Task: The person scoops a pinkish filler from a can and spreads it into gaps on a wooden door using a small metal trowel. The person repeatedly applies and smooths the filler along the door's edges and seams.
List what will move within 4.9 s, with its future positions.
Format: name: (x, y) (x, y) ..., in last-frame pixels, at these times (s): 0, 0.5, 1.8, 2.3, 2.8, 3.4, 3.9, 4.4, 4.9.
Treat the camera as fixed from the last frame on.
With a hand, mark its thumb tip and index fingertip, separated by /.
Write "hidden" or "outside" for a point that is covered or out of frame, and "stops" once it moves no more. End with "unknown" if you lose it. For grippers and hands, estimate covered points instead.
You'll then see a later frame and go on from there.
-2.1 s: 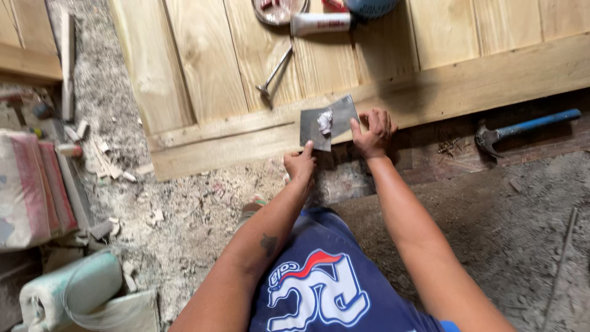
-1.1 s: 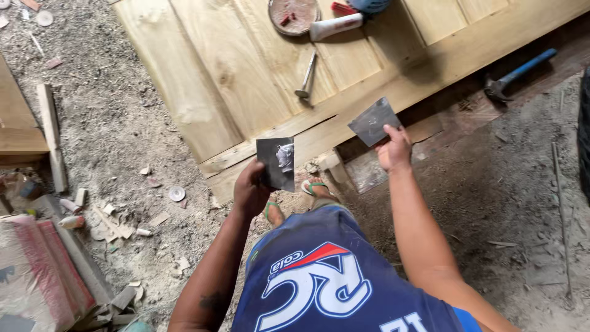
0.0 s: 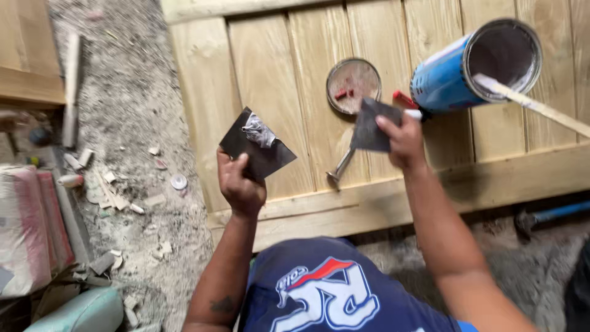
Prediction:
square metal scraper blade: (257, 146) (251, 146) (293, 150) (264, 179) (211, 201) (187, 233) (183, 229) (184, 244) (187, 262)
square metal scraper blade: (376, 125) (371, 111) (370, 156) (292, 195) (204, 259) (181, 291) (169, 298) (177, 309) (188, 324)
left hand: (242, 156)/(236, 133) (228, 146)/(234, 137) (274, 165)/(268, 145) (251, 197)/(243, 184) (201, 224)/(182, 218) (181, 251)/(158, 249) (176, 246)/(155, 241) (174, 256)/(148, 255) (176, 270)/(151, 269)
right hand: (379, 119)/(375, 107) (370, 90)/(362, 90) (355, 154)/(349, 145) (298, 217)/(283, 209) (216, 270)/(188, 272) (199, 298)/(168, 303) (188, 308)/(150, 312) (194, 318)/(158, 319) (197, 331)/outside

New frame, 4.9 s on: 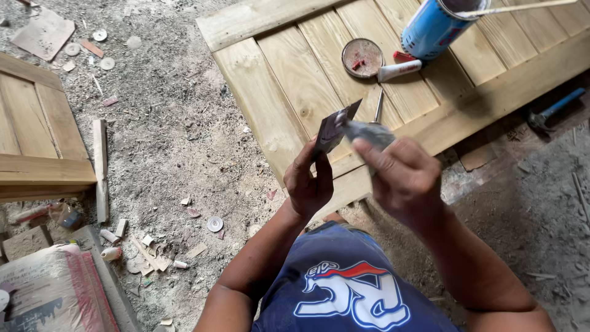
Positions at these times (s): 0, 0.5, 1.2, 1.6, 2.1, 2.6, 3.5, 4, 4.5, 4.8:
square metal scraper blade: (336, 128) (339, 130) (329, 134) (324, 138) (325, 136) (332, 142) (329, 137) (335, 142) (358, 144) (374, 146)
square metal scraper blade: (371, 136) (377, 134) (366, 148) (368, 147) (361, 157) (371, 149) (363, 155) (382, 143) (408, 165) (434, 169)
left hand: (321, 153)/(312, 140) (324, 152)/(316, 136) (312, 154)/(306, 132) (307, 156)/(309, 137) (303, 157)/(301, 137) (313, 160)/(312, 141) (306, 159)/(300, 139) (318, 163)/(312, 143) (328, 169)/(327, 150) (342, 173)/(340, 156)
right hand: (371, 158)/(358, 143) (374, 153)/(363, 137) (363, 165)/(348, 151) (367, 164)/(351, 149) (361, 172)/(344, 159) (374, 169)/(359, 156) (369, 174)/(351, 160) (379, 172)/(370, 155) (407, 190)/(404, 169) (428, 189)/(428, 173)

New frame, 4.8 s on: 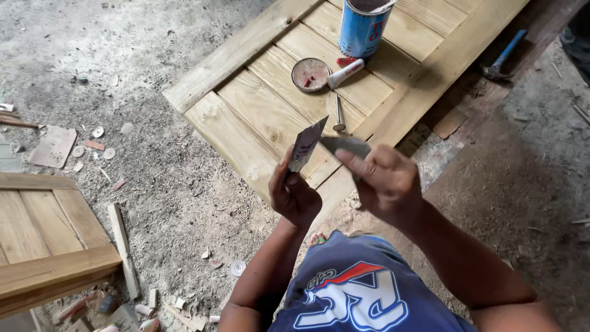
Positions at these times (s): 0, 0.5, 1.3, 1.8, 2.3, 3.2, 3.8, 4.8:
square metal scraper blade: (306, 146) (339, 140) (381, 146) (355, 147) (315, 150) (326, 141) (315, 138) (306, 152)
square metal scraper blade: (346, 147) (379, 155) (440, 142) (400, 140) (347, 155) (370, 132) (363, 130) (372, 161)
left hand: (290, 177)/(279, 163) (319, 172)/(310, 158) (362, 176)/(356, 160) (340, 170)/(335, 152) (302, 170)/(294, 152) (300, 150)/(303, 135) (290, 145)/(291, 131) (280, 148)/(298, 142)
right hand: (353, 165)/(336, 152) (387, 169)/(381, 157) (438, 166)/(441, 149) (403, 162)/(391, 146) (349, 173)/(331, 163) (373, 143)/(375, 128) (371, 139)/(368, 128) (381, 179)/(378, 175)

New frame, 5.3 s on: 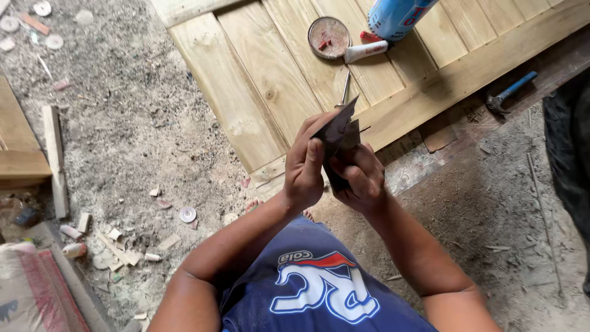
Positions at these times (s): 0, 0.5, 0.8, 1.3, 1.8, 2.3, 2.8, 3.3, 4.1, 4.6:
square metal scraper blade: (335, 127) (319, 150) (334, 171) (336, 173) (289, 149) (229, 145) (182, 181) (163, 195) (217, 253) (225, 265)
square metal scraper blade: (346, 148) (419, 116) (351, 135) (365, 146) (334, 150) (286, 182) (277, 187) (265, 171) (269, 173) (265, 166)
left hand: (318, 141)/(338, 114) (304, 140)/(312, 133) (321, 155)/(329, 148) (323, 158)/(327, 150) (278, 142)/(290, 143) (215, 149)/(226, 160) (165, 185)/(176, 182) (148, 201)/(164, 210) (207, 269)/(210, 258) (216, 281)/(216, 271)
right hand: (333, 164)/(336, 163) (442, 125)/(450, 110) (358, 104)/(344, 103) (375, 110)/(341, 108) (339, 154)/(340, 148) (287, 183)/(280, 180) (277, 200)/(269, 195) (274, 184)/(267, 188) (282, 181)/(275, 186) (276, 174)/(272, 182)

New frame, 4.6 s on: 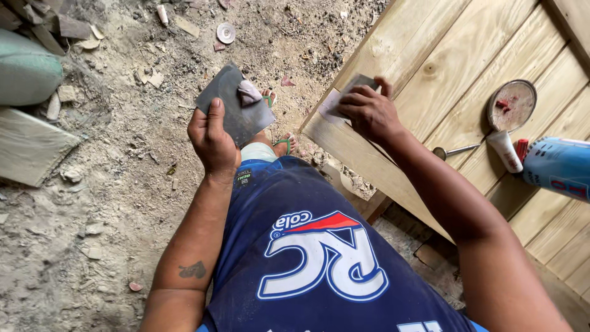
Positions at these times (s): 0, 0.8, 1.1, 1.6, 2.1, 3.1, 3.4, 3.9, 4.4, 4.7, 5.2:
square metal scraper blade: (235, 104) (316, 98) (347, 70) (353, 74) (233, 65) (241, 71) (242, 56) (228, 55) (225, 59) (215, 74) (217, 73)
square metal scraper blade: (352, 95) (383, 110) (384, 114) (397, 104) (361, 83) (376, 115) (366, 141) (338, 96) (360, 79) (354, 85) (354, 101)
left hand: (214, 103)/(223, 97) (304, 89)/(309, 80) (334, 65)/(339, 46) (346, 62)/(352, 56) (210, 60)/(213, 49) (220, 61)/(224, 51) (222, 43)/(227, 29) (206, 43)/(215, 37) (203, 50)/(210, 43) (192, 66)/(198, 56) (193, 64)/(200, 56)
right hand: (348, 111)/(337, 111) (395, 122)/(398, 100) (377, 132)/(383, 112) (377, 115)/(376, 111) (351, 97)/(341, 99) (371, 133)/(365, 125) (374, 149)/(365, 141) (332, 113)/(337, 93) (356, 93)/(343, 93) (349, 102)/(342, 94) (381, 84)/(372, 94)

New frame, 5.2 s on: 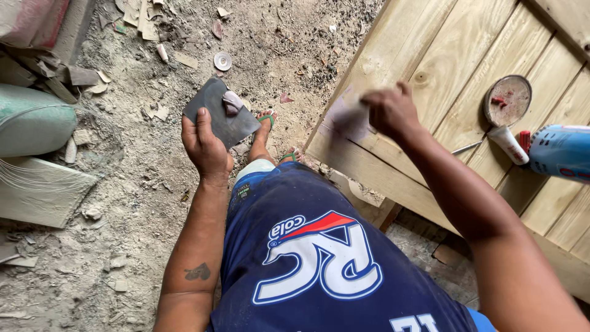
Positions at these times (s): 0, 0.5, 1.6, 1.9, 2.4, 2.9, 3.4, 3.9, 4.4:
square metal scraper blade: (221, 114) (225, 125) (377, 108) (348, 67) outside (389, 1) (401, 47) (338, 41) (418, 140)
square metal scraper blade: (351, 118) (347, 127) (405, 168) (418, 184) (372, 171) (301, 298) (357, 174) (383, 202) (414, 213)
left hand: (199, 110)/(205, 101) (203, 124)/(208, 115) (360, 98)/(365, 81) (337, 50)/(349, 37) outside outside (401, 18)/(409, 17) (334, 10)/(347, 6) (431, 123)/(434, 129)
right hand: (374, 99)/(367, 109) (346, 141)/(338, 136) (409, 184)/(406, 161) (434, 166)/(413, 169) (380, 141)/(380, 146) (330, 286)/(310, 287) (372, 147)/(378, 145) (419, 175)/(396, 178) (397, 217)/(415, 213)

